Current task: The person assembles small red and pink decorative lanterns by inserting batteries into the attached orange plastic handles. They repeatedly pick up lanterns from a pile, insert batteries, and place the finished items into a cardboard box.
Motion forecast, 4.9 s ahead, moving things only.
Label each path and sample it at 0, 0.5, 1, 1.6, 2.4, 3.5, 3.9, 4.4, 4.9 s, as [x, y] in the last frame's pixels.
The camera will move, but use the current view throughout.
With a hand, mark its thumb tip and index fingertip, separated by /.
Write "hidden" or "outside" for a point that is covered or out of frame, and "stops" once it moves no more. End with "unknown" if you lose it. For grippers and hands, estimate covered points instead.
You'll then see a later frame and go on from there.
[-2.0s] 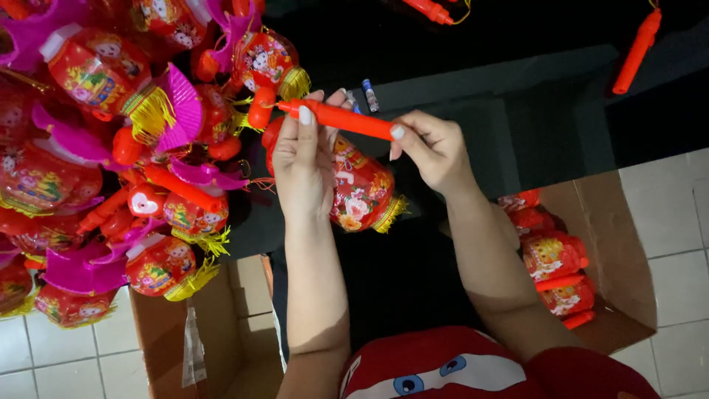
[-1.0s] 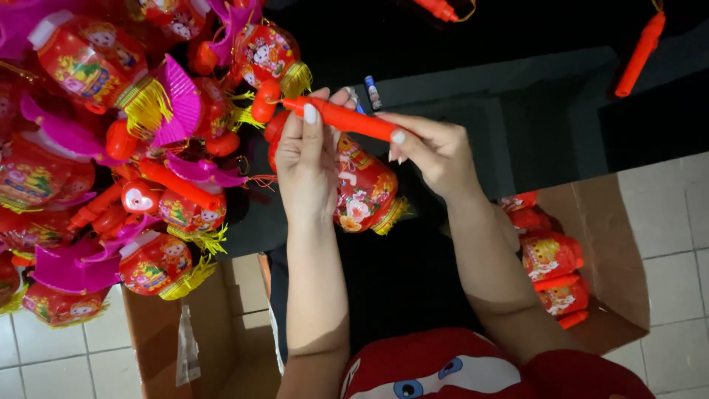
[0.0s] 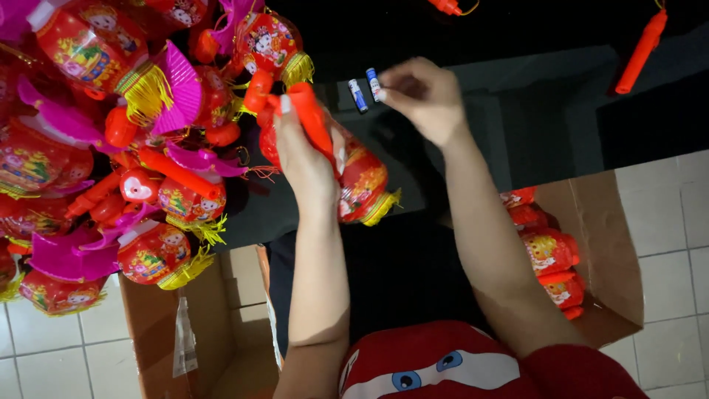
red cylindrical lantern with yellow tassel: [349, 172] [344, 166] [343, 167] [347, 169] [341, 169] [365, 169] [372, 162] [369, 169] [368, 172]
orange plastic handle tube: [314, 120] [331, 123] [343, 127] [361, 134] [337, 128] [360, 103] [414, 98] [382, 120] [379, 122]
blue and white battery: [374, 85] [376, 82] [418, 59] [377, 111] hidden hidden hidden hidden hidden
blue and white battery: [358, 95] [358, 95] [358, 95] [366, 86] [374, 76] [362, 72] [406, 47] [341, 93] hidden
left hand: [285, 102]/[330, 129] [308, 98]/[330, 131] [320, 104]/[324, 135] [343, 112]/[335, 140] [312, 108]/[318, 124] [335, 94]/[350, 93] [315, 90]/[333, 72] [328, 97]/[328, 87] [338, 97]/[329, 82]
right hand: [380, 95]/[384, 82] [385, 94]/[388, 83] [434, 69]/[438, 52] [389, 110]/[380, 93] [373, 70]/[375, 52] [355, 127]/[349, 105] [419, 95]/[400, 83] [372, 131]/[374, 101] [379, 127]/[376, 119]

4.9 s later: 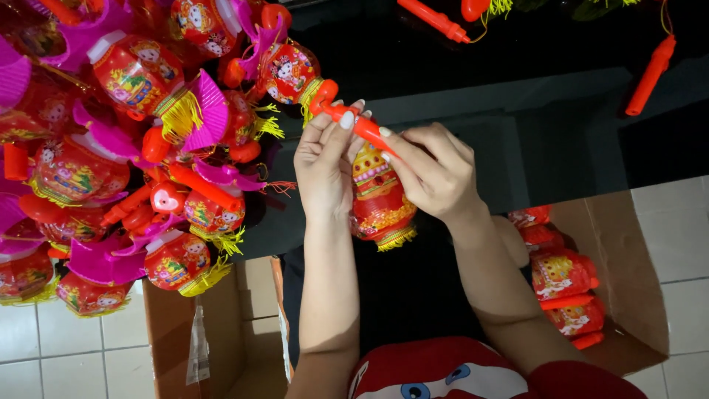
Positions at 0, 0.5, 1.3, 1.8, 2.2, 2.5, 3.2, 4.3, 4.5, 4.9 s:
red cylindrical lantern with yellow tassel: [378, 188] [378, 186] [384, 183] [388, 186] [391, 188] [392, 188] [386, 196] [402, 189] [418, 155] [401, 141]
orange plastic handle tube: [388, 142] [387, 139] [398, 145] [394, 147] [400, 147] [399, 148] [390, 142] [412, 139] [514, 112] [507, 97]
left hand: [350, 119]/[343, 105] [353, 120]/[345, 106] [361, 121]/[353, 110] [363, 128]/[352, 111] [369, 128]/[358, 110] [366, 126]/[354, 109] [365, 125]/[353, 107] [396, 154]/[375, 121] [439, 192]/[369, 105] [422, 152]/[366, 99]
right hand: [388, 147]/[384, 139] [393, 148]/[388, 127] [388, 160]/[400, 124] [401, 146]/[392, 127] [397, 154]/[398, 138] [390, 155]/[399, 133] [389, 146]/[394, 133] [419, 160]/[410, 151] [550, 114]/[482, 116] [535, 96]/[483, 107]

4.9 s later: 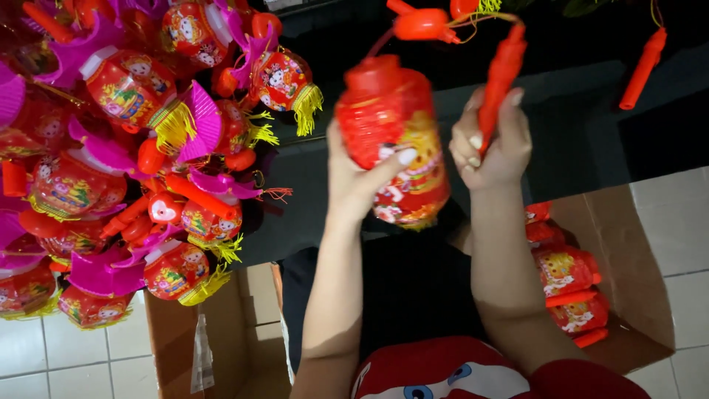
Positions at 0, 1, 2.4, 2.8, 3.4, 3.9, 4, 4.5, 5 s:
red cylindrical lantern with yellow tassel: [393, 144] [376, 141] [372, 142] [379, 139] [480, 95] [488, 88] [487, 86] [392, 119] [358, 114]
orange plastic handle tube: [497, 98] [457, 102] [443, 106] [433, 134] hidden hidden hidden [448, 141] [451, 111]
left hand: [414, 155]/[358, 104] [400, 149]/[332, 104] [389, 151]/[331, 106] [393, 164]/[337, 103] [440, 220]/[423, 128] [397, 193]/[405, 205] [387, 191]/[402, 200] [402, 188]/[352, 108] [341, 163]/[341, 111]
right hand: [524, 96]/[474, 108] [483, 93]/[442, 130] [458, 101]/[431, 136] [399, 176]/[408, 99] [504, 128]/[476, 111] [563, 80]/[505, 66] [555, 92]/[502, 56] [474, 115]/[430, 84] [468, 99]/[434, 117]

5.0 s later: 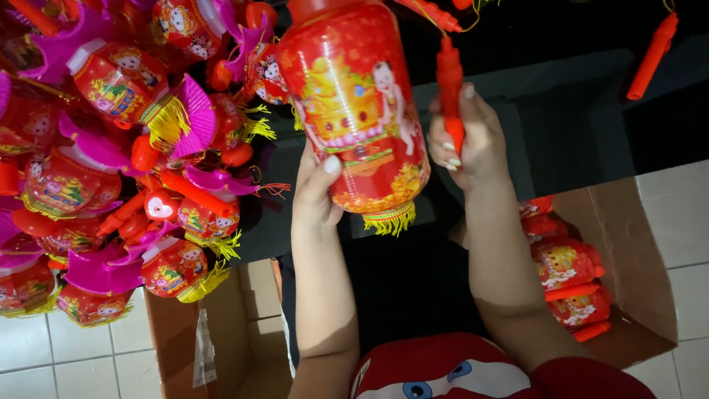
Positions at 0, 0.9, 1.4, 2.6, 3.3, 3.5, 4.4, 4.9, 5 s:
red cylindrical lantern with yellow tassel: [354, 105] [375, 102] [385, 139] [360, 113] [369, 147] [382, 186] stops
orange plastic handle tube: [452, 102] [457, 110] [468, 162] [431, 129] [420, 118] [404, 131] [393, 124] [390, 120] [387, 123]
left hand: [338, 157]/[337, 103] [394, 194]/[342, 108] [383, 152]/[341, 124] [317, 104]/[345, 102] [367, 129]/[353, 103] [373, 129]/[368, 103] [329, 113]/[338, 99] [321, 115]/[331, 99] [321, 117]/[331, 99]
right hand: [470, 89]/[434, 109] [457, 106]/[444, 104] [470, 187]/[463, 167] [428, 73]/[398, 102] [425, 112]/[411, 107] [409, 132]/[397, 120] [401, 135]/[411, 115] [409, 128]/[413, 115] [421, 122]/[413, 134]

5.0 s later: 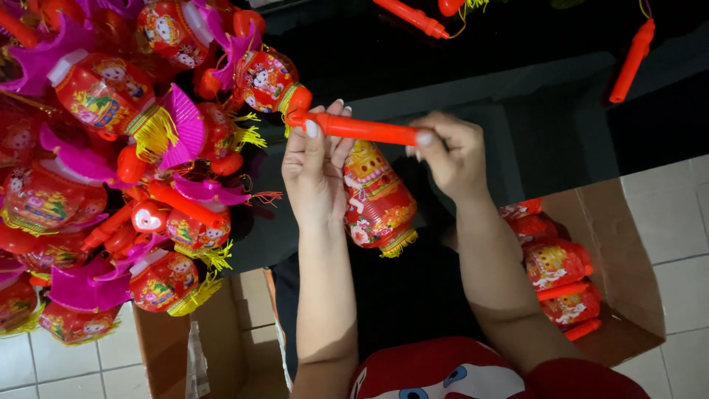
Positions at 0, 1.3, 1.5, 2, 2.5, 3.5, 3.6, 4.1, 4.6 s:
red cylindrical lantern with yellow tassel: [374, 191] [374, 191] [374, 191] [374, 191] [374, 191] [374, 191] [374, 191] [374, 191] [358, 194]
orange plastic handle tube: [379, 131] [379, 132] [386, 130] [386, 131] [357, 155] [393, 90] [445, 47] [394, 100] [394, 100]
blue and white battery: hidden hidden hidden hidden hidden [328, 156] [329, 149] [325, 146] [379, 146]
blue and white battery: hidden hidden hidden hidden [317, 109] [339, 177] [337, 178] [339, 167] [390, 139]
left hand: [312, 126]/[322, 108] [315, 126]/[325, 109] [311, 125]/[321, 107] [311, 127]/[320, 108] [299, 121]/[321, 108] [330, 123]/[367, 124] [330, 124]/[367, 122] [323, 117]/[358, 113] [354, 120]/[363, 126]
right hand: [412, 129]/[405, 141] [412, 126]/[418, 146] [403, 136]/[415, 133] [408, 137]/[411, 138] [381, 181]/[372, 186] [435, 56]/[431, 49] [505, 28]/[486, 1] [416, 58]/[420, 51] [391, 96]/[373, 94]

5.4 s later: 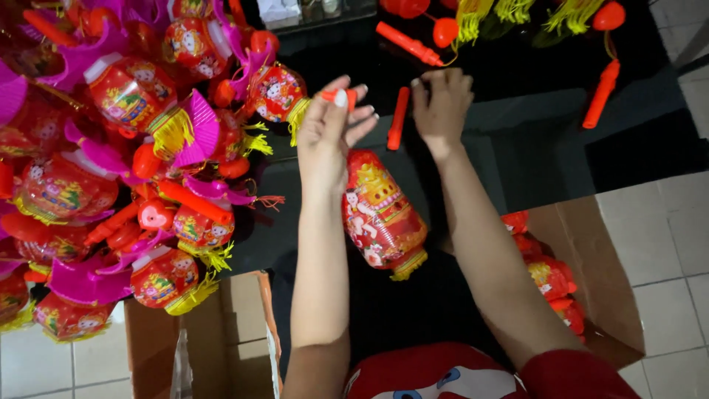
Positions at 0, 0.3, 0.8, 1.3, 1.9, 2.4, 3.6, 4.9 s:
red cylindrical lantern with yellow tassel: [379, 211] [368, 185] [370, 181] stops
orange plastic handle tube: [398, 119] [400, 112] [410, 104] [375, 135] [372, 141] [369, 142] [372, 143] [380, 140]
blue and white battery: [410, 117] [421, 103] stops
blue and white battery: [421, 117] [432, 104] stops
left hand: [343, 99]/[346, 81] [325, 75]/[322, 52] [323, 117]/[329, 103] [319, 116]/[329, 111] [309, 130]/[325, 119] [317, 131]/[327, 116] [316, 131]/[324, 118] [324, 128]/[330, 117]
right hand: [416, 82]/[425, 81] [381, 125]/[396, 99] [406, 108]/[416, 87] [377, 144]/[377, 139] [383, 153]/[380, 147] [385, 152]/[386, 140] [378, 156]/[389, 146] [370, 153]/[391, 140]

